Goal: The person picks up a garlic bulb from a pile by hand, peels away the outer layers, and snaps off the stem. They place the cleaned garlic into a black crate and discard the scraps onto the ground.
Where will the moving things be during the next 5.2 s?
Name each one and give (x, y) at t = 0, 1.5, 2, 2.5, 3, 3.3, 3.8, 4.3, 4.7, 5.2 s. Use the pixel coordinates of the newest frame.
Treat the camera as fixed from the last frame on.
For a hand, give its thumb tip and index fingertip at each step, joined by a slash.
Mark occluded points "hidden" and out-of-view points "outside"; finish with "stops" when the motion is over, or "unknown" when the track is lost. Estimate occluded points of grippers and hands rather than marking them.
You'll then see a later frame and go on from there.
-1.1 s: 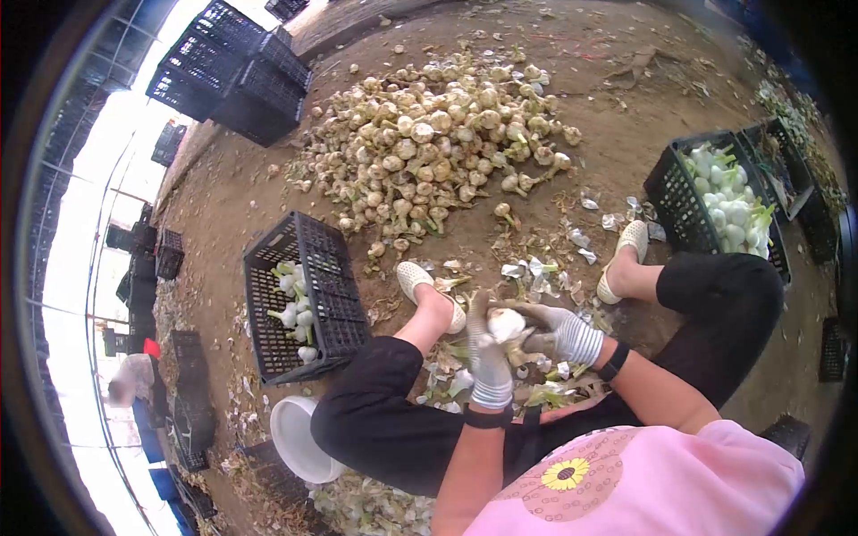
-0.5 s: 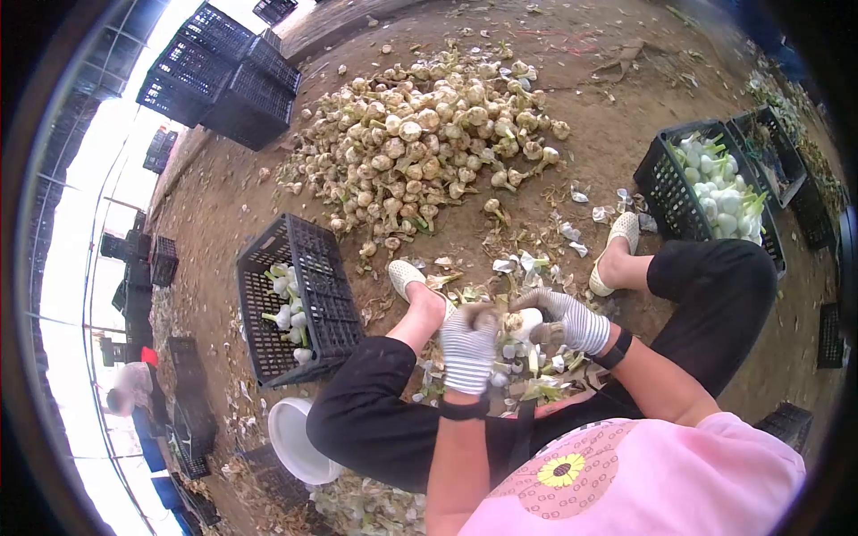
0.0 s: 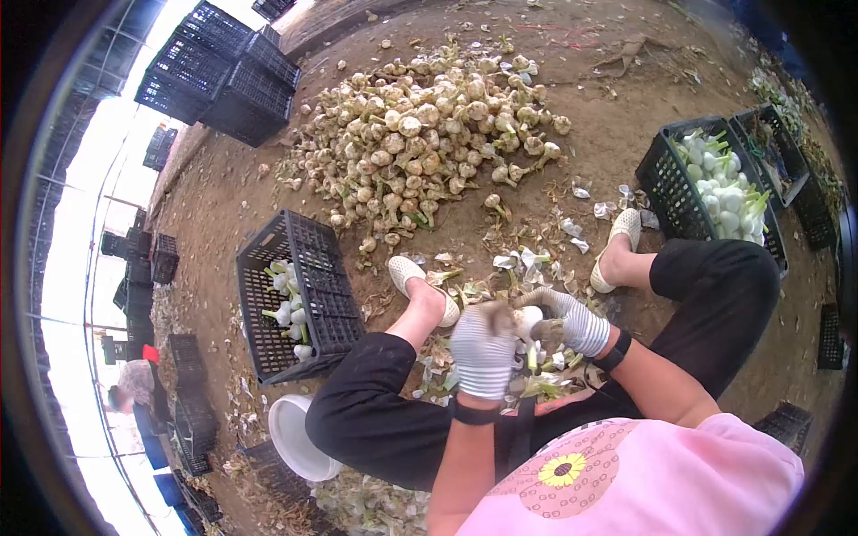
garlic bulb with green stem: (500, 174) (500, 174) (499, 171) (553, 262) (530, 295) (512, 303) (512, 301) (512, 305) (477, 321) (526, 301)
left hand: (502, 313)/(495, 307) (489, 240)/(471, 229) (509, 175)/(499, 166) (556, 273)/(543, 246) (547, 307)/(521, 277) (513, 302)/(507, 288) (531, 295)/(508, 283) (530, 302)/(513, 280) (460, 307)/(467, 293) (507, 318)/(497, 305)
right hand: (530, 334)/(518, 309) (598, 248)/(575, 245) (582, 243)/(566, 254) (567, 262)/(565, 258) (544, 278)/(540, 283) (538, 305)/(531, 298) (535, 307)/(529, 296) (538, 311)/(529, 304) (531, 345)/(521, 303) (533, 316)/(524, 285)

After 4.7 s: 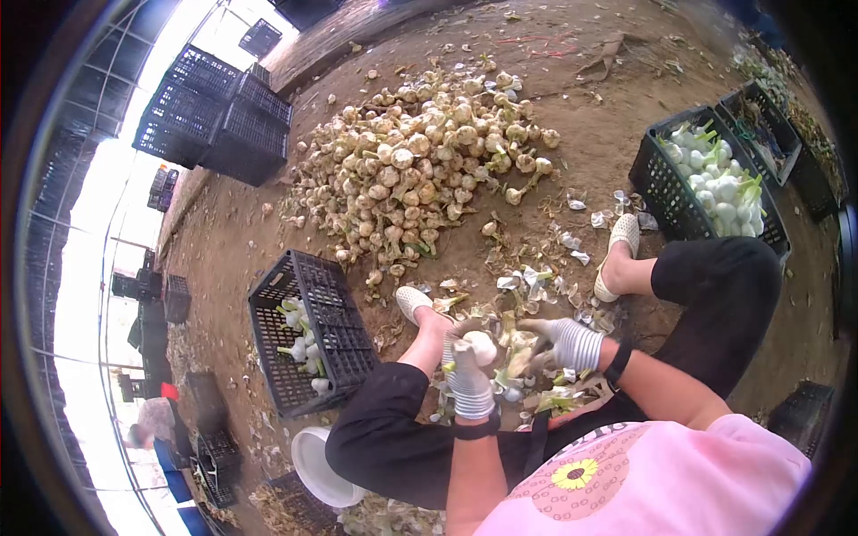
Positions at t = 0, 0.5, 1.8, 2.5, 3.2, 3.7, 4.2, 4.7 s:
garlic bulb with green stem: (479, 348) (524, 325) (525, 335) (520, 352) (548, 320) hidden hidden hidden
garlic bulb with long stem: (513, 196) (513, 196) (513, 196) (513, 196) (513, 196) (513, 196) (513, 195) (539, 281)
left hand: (460, 338)/(468, 322) (507, 343)/(497, 331) (519, 349)/(512, 343) (486, 353)/(482, 344) (471, 338)/(471, 333) (485, 303)/(480, 292) (526, 196)/(507, 180) (548, 276)/(535, 255)
right hand: (534, 366)/(522, 326) (533, 338)/(522, 309) (536, 346)/(525, 321) (547, 352)/(513, 335) (559, 325)/(543, 305) (552, 314)/(544, 316) (572, 276)/(558, 275) (564, 267)/(561, 268)

